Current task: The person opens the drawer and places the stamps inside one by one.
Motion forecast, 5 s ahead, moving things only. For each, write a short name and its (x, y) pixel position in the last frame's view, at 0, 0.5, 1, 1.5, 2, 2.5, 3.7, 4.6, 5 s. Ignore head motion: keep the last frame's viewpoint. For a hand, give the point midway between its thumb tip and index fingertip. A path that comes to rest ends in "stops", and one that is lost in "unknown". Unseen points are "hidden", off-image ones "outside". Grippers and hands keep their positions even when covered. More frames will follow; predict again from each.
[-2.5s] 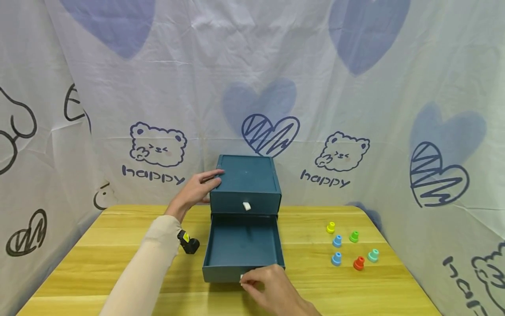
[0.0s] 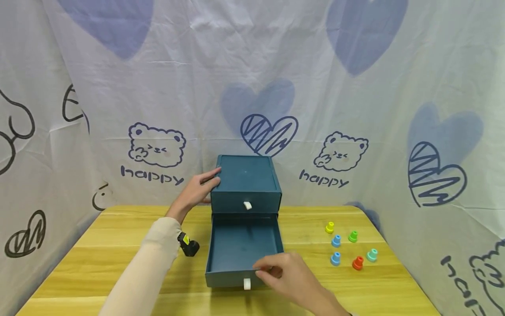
small blue stamp: (336, 259) (336, 259) (336, 259) (336, 259) (334, 261) (329, 257) (316, 243) (293, 230) (283, 227)
right hand: (253, 265) (301, 231) (321, 240) (324, 247) (323, 247) (322, 249) (309, 237) (288, 226) (278, 223)

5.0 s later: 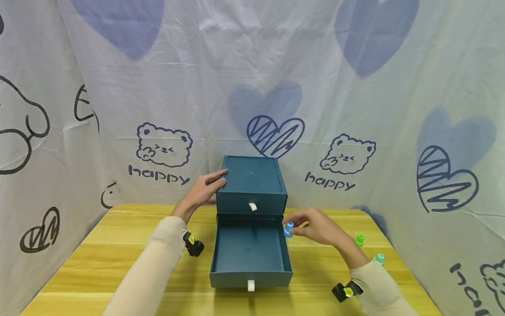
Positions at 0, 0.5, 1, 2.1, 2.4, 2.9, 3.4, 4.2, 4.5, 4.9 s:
small blue stamp: (289, 229) (273, 228) (258, 229) (234, 236) (233, 239) stops
right hand: (283, 225) (268, 224) (253, 225) (231, 233) (229, 235) (230, 238) (230, 237) (257, 221) (278, 216) (305, 212)

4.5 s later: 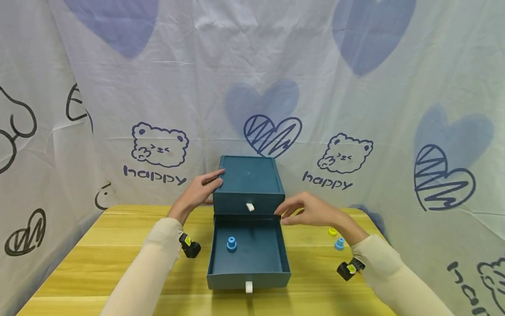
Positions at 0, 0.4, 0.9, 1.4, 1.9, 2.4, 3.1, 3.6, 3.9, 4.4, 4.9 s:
small blue stamp: (339, 244) (339, 244) (339, 244) (339, 244) (339, 244) (339, 243) (339, 243) (336, 240) (333, 239) (324, 236) (310, 233)
right hand: (276, 216) (303, 212) (324, 221) (332, 230) (334, 236) (334, 239) (334, 239) (330, 235) (326, 233) (317, 230) (304, 228)

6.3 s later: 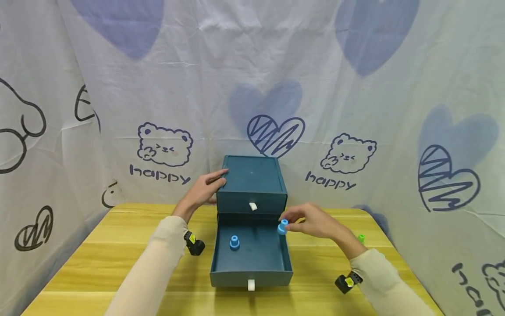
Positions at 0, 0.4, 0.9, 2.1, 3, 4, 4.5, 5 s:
small blue stamp: (282, 227) (274, 230) (266, 233) (255, 235) stops
right hand: (278, 223) (270, 226) (263, 228) (252, 230) (275, 215) (329, 230) (346, 241) (356, 252)

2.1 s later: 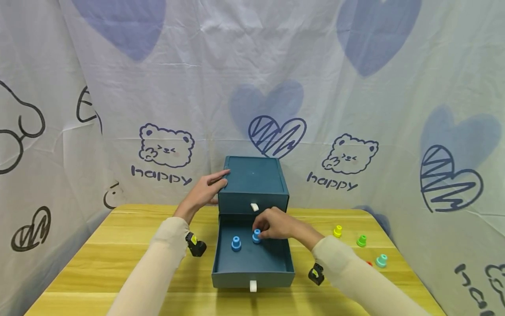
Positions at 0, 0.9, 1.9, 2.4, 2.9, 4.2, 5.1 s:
small red stamp: (369, 263) (369, 263) (369, 263) (369, 263) (369, 263) (365, 268) (341, 245)
right hand: (254, 231) (277, 216) (331, 230) (348, 242) (358, 253) (357, 260) (333, 239)

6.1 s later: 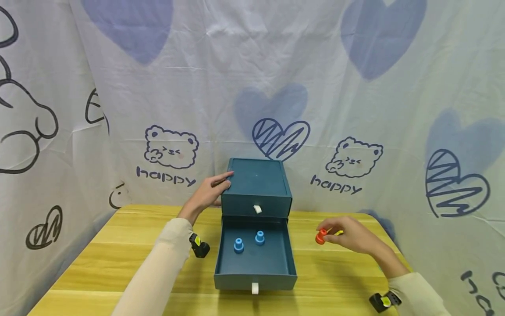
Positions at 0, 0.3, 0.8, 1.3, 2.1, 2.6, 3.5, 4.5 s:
small red stamp: (321, 236) (315, 234) (303, 232) (292, 232) (279, 236) (271, 239) (263, 250) (262, 255)
right hand: (314, 232) (309, 230) (299, 228) (287, 228) (274, 232) (267, 234) (258, 243) (258, 243)

